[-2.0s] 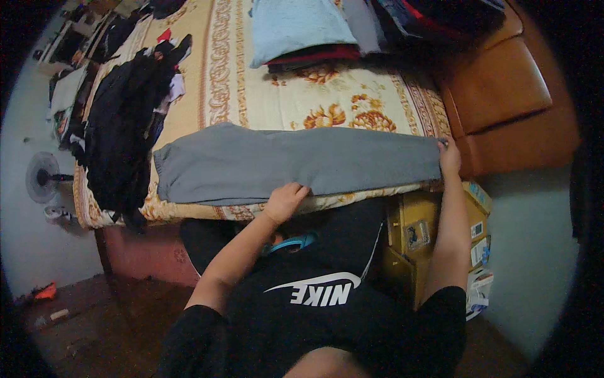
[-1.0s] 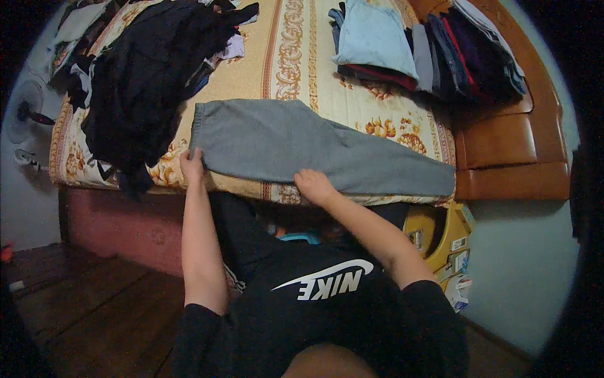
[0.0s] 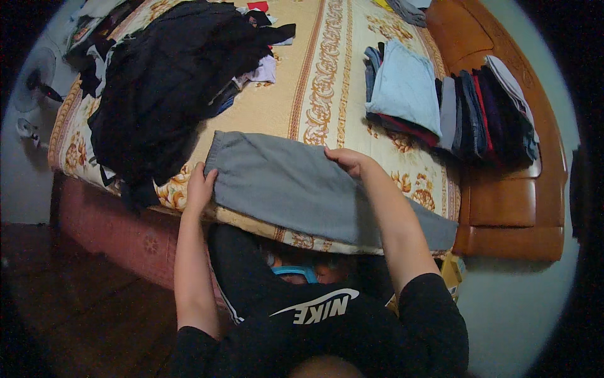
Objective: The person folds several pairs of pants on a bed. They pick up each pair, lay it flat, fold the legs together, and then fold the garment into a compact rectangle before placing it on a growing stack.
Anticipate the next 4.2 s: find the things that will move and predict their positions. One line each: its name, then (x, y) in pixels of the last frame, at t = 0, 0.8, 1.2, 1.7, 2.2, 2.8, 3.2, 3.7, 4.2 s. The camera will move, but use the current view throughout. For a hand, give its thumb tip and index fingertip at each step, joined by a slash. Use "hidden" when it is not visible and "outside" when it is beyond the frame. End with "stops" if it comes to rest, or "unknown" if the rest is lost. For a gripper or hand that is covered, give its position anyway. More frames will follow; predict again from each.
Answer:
left hand: (216, 170)/(206, 168) (206, 166)/(210, 169) (209, 161)/(212, 166) (210, 161)/(210, 168) (205, 163)/(206, 170) (202, 165)/(204, 168) (205, 164)/(207, 170) (202, 162)/(204, 167) (197, 163)/(200, 171)
right hand: (324, 150)/(316, 161) (320, 145)/(328, 139) (291, 226)/(290, 220) (354, 169)/(356, 165) (343, 162)/(345, 163) (328, 142)/(335, 141) (276, 228)/(277, 214) (291, 189)/(294, 170) (322, 181)/(333, 158)

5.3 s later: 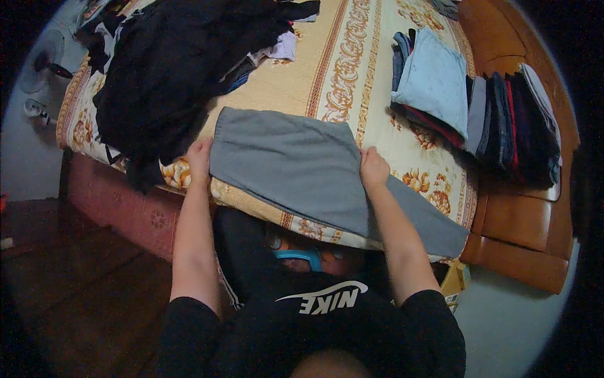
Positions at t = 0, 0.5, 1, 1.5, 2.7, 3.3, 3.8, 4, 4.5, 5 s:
gray sweatpants: (330, 178) (336, 167) (329, 167) (329, 167) (346, 179) (308, 160) (305, 158) (302, 160) (317, 169) (318, 173)
left hand: (209, 139)/(210, 148) (225, 157)/(220, 158) (223, 165)/(203, 161) (247, 185)/(235, 166) (395, 228)/(394, 207) (365, 178)/(344, 168) (342, 172)/(333, 170) (338, 172)/(328, 169) (386, 193)/(393, 180) (410, 187)/(405, 181)
right hand: (361, 154)/(369, 156) (299, 213)/(303, 187) (328, 209)/(339, 185) (384, 218)/(403, 209) (469, 235)/(465, 227) (359, 217)/(366, 200) (401, 202)/(406, 202) (399, 206)/(405, 206) (390, 227)/(395, 221) (391, 244)/(395, 238)

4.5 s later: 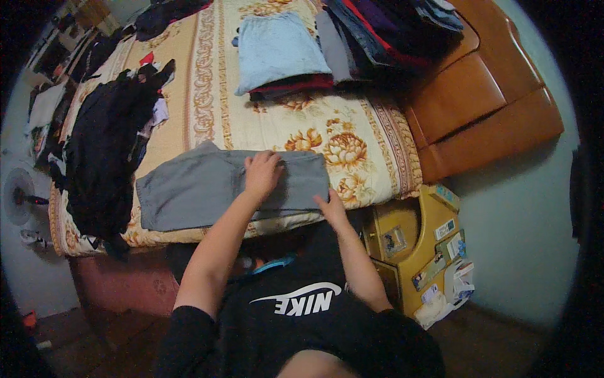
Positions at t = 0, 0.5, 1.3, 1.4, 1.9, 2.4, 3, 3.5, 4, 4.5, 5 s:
gray sweatpants: (229, 185) (227, 188) (220, 187) (220, 187) (217, 190) (195, 193) (216, 186) (194, 202) (264, 181) (272, 182) (272, 184)
left hand: (280, 170)/(278, 156) (311, 152)/(306, 150) unknown
right hand: (315, 198)/(321, 190) (322, 212)/(324, 205) (305, 184)/(314, 163) (309, 182)/(316, 161) (244, 151)/(249, 151) (214, 161)/(212, 147) (233, 181)/(236, 158) (241, 172)/(238, 167) (308, 163)/(310, 149) (317, 194)/(334, 190) (326, 202)/(337, 199)

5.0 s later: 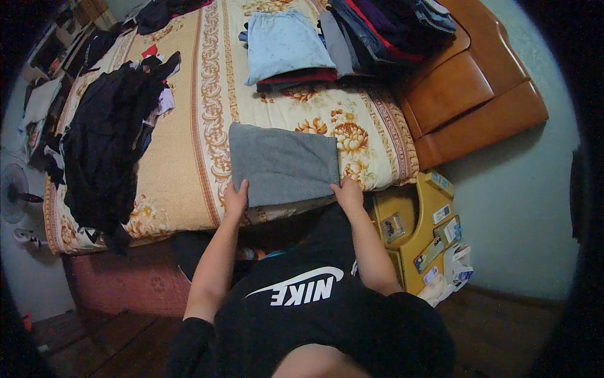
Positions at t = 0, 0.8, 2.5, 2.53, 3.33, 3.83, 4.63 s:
gray sweatpants: (285, 166) (271, 160) (271, 160) (271, 160) (267, 164) (274, 182) (289, 33)
left hand: (246, 181)/(238, 180) (261, 158)/(252, 141) (253, 187)/(246, 168) (253, 189)/(245, 171) (208, 190)/(224, 185) (250, 193)/(244, 186) (232, 83)/(228, 81)
right hand: (332, 186)/(343, 184) (289, 165)/(293, 144) (286, 181)/(289, 160) (288, 183)/(292, 162) (310, 156)/(307, 157) (318, 195)/(318, 181) (299, 57)/(311, 59)

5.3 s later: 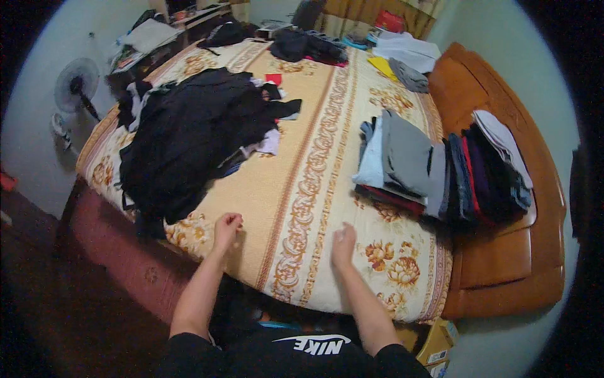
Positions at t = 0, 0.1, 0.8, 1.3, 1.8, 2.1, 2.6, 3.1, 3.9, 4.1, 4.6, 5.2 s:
black pants: (198, 132) (198, 132) (217, 118) (246, 161) (267, 191) (267, 185) (325, 226) (329, 230) (332, 240) (330, 245) (335, 245) (323, 250)
left hand: (239, 217)/(240, 216) (218, 203)/(216, 202) (193, 155)/(191, 154) (328, 254)/(326, 249) (211, 210)/(214, 194) (222, 214)/(223, 210) (335, 296)/(336, 290) (281, 260)/(280, 263) (248, 255)/(249, 256) (247, 261)/(249, 259) (244, 261)/(246, 260) (293, 202)/(284, 190)
right hand: (338, 234)/(346, 225) (310, 245)/(318, 232) (308, 250)/(312, 236) (339, 232)/(316, 235) (314, 259)/(309, 255) (314, 263)/(316, 256) (398, 263)/(411, 259) (329, 292)/(331, 285) (432, 297)/(414, 286) (410, 308)/(415, 294) (440, 286)/(442, 277) (392, 272)/(398, 259)

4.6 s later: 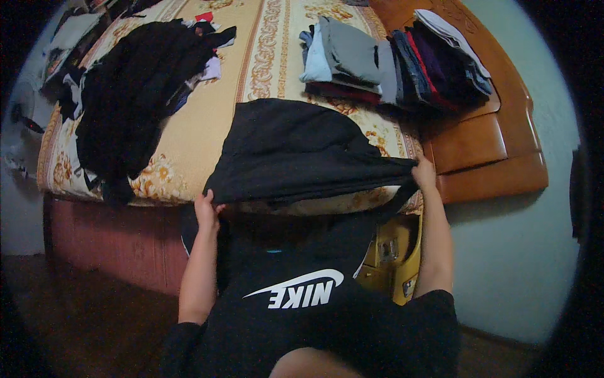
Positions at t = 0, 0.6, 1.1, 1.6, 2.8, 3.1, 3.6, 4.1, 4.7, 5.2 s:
black pants: (297, 153) (294, 156) (330, 31) (296, 140) (301, 144) (308, 116) (279, 151) (294, 156) (283, 160) (281, 158)
left hand: (211, 187)/(213, 186) (244, 118)/(232, 110) (159, 50)/(164, 34) (188, 168)/(188, 159) (194, 142)/(200, 147) (136, 118)/(149, 114) (185, 166)/(189, 170) (172, 182)/(180, 181) (183, 191)/(184, 190) (286, 203)/(289, 179)
right hand: (414, 169)/(414, 160) (361, 165)/(364, 152) (430, 116)/(432, 104) (373, 179)/(378, 174) (399, 160)/(392, 156) (411, 140)/(406, 134) (365, 184)/(357, 179) (412, 172)/(405, 166) (389, 188)/(392, 190) (393, 172)/(397, 173)

